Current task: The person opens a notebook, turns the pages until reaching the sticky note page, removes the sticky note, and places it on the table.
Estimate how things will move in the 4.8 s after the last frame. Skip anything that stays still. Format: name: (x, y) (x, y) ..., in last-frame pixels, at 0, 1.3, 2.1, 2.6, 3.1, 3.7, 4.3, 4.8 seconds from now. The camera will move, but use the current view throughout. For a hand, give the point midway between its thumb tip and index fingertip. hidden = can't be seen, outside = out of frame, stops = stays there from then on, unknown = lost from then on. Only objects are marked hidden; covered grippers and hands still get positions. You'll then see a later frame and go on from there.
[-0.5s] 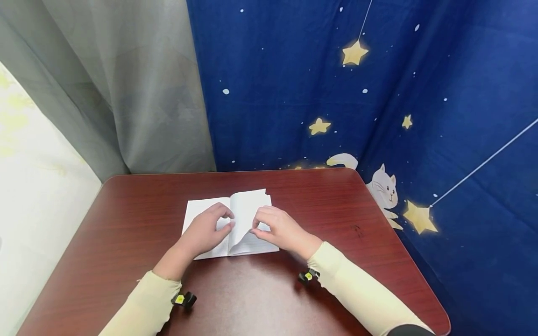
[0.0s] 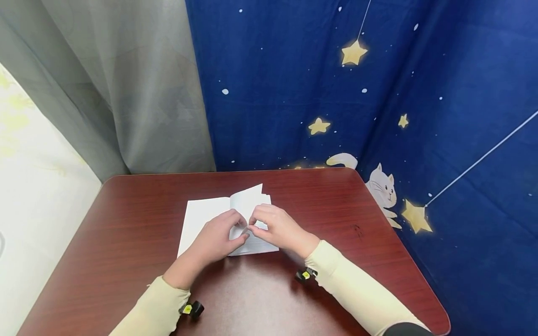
left hand: (241, 233) (213, 231) (184, 239) (175, 244) (171, 252) (173, 256) (174, 256) (203, 237)

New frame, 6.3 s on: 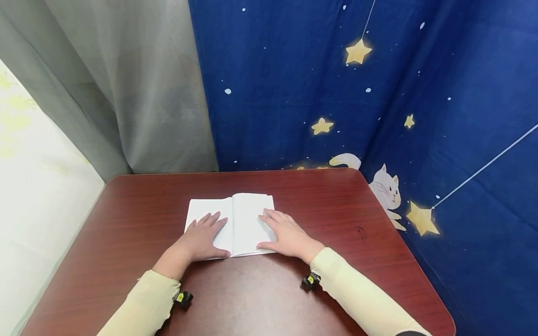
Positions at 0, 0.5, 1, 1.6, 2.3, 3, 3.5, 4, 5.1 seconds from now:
right hand: (254, 232) (254, 240) (256, 241) (257, 242) (266, 242) (265, 236) (260, 234) (256, 232) (256, 214)

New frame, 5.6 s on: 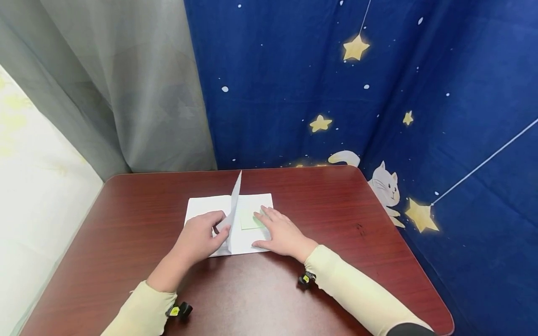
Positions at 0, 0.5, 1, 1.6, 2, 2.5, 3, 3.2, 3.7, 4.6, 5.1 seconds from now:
left hand: (219, 229) (203, 230) (191, 233) (180, 237) (173, 243) (171, 250) (173, 254) (174, 251) (214, 234) (224, 232) (224, 233)

